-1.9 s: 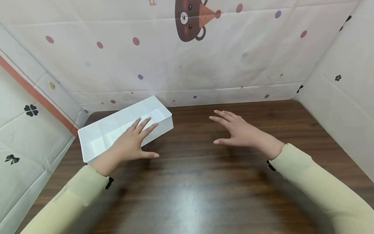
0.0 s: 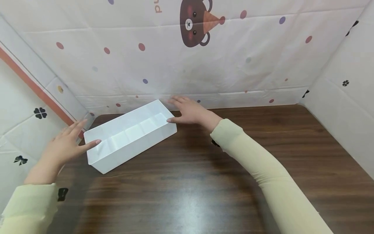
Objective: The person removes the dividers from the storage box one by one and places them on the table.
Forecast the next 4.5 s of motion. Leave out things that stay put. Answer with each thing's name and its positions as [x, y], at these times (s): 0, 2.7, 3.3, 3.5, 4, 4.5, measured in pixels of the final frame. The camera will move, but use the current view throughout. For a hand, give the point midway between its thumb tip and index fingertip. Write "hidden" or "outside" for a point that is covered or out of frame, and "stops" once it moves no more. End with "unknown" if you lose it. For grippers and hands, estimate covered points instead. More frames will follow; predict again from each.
white plastic storage box: [131, 135] [136, 136] [140, 134] [141, 134] [146, 133] [151, 132]
white plastic divider: [154, 120] [159, 122] [164, 122] [165, 122] [170, 122] [176, 122]
white plastic divider: [140, 126] [145, 127] [148, 127] [149, 127] [154, 126] [160, 125]
left hand: [91, 130] [89, 146] [94, 144] [96, 142] [103, 140] [110, 135]
right hand: [168, 110] [176, 118] [179, 119] [181, 119] [185, 119] [191, 120]

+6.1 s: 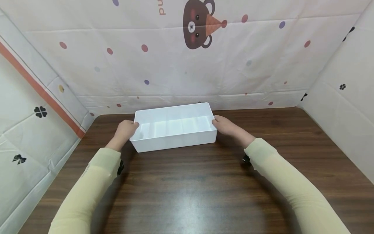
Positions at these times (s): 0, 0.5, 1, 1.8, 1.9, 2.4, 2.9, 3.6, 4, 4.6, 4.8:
white plastic storage box: [174, 127] [178, 126] [183, 125] [191, 125] [192, 125] [196, 124] [200, 124] stops
white plastic divider: [198, 121] [202, 121] [207, 120] [214, 121] [215, 121] [219, 120] [223, 121] stops
white plastic divider: [182, 123] [186, 122] [191, 121] [198, 121] [199, 122] [203, 121] [207, 121] stops
left hand: [134, 128] [140, 125] [145, 123] [154, 121] [155, 121] [158, 120] stops
right hand: [214, 121] [219, 121] [224, 122] [232, 122] [233, 122] [237, 122] [242, 123] [243, 123] [243, 124] [244, 125] [246, 120]

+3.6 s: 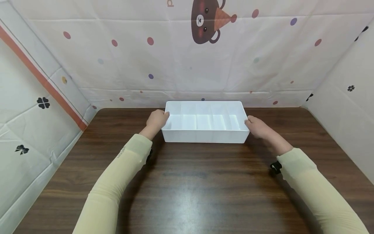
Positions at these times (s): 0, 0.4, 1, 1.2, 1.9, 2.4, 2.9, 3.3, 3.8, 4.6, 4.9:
right hand: [248, 122] [247, 122] [248, 124] [251, 119] [236, 116] [235, 118] [234, 119] stops

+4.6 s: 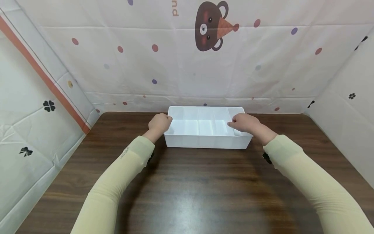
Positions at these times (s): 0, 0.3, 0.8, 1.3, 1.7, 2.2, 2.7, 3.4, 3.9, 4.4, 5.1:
right hand: [235, 126] [235, 126] [235, 125] [236, 125] [236, 124] [236, 122] [235, 121] [236, 119] stops

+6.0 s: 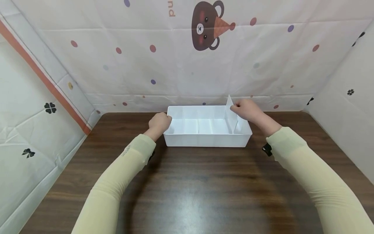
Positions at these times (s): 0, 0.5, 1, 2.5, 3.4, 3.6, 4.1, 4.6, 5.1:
white plastic divider: [231, 114] [231, 114] [232, 112] [192, 145] [177, 165] [177, 164] [173, 165] [171, 166] [170, 165]
right hand: [239, 109] [239, 110] [240, 107] [208, 145] [190, 167] [188, 167] [184, 168] [181, 172] [182, 171]

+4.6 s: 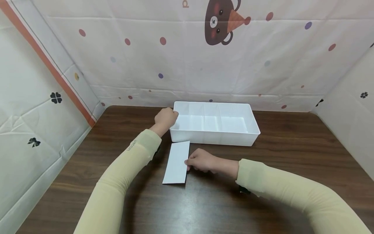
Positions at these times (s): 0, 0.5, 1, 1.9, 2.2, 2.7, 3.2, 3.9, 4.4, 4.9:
right hand: [188, 169] [188, 168] [188, 168] [217, 117] [224, 117] [225, 122] [225, 122] stops

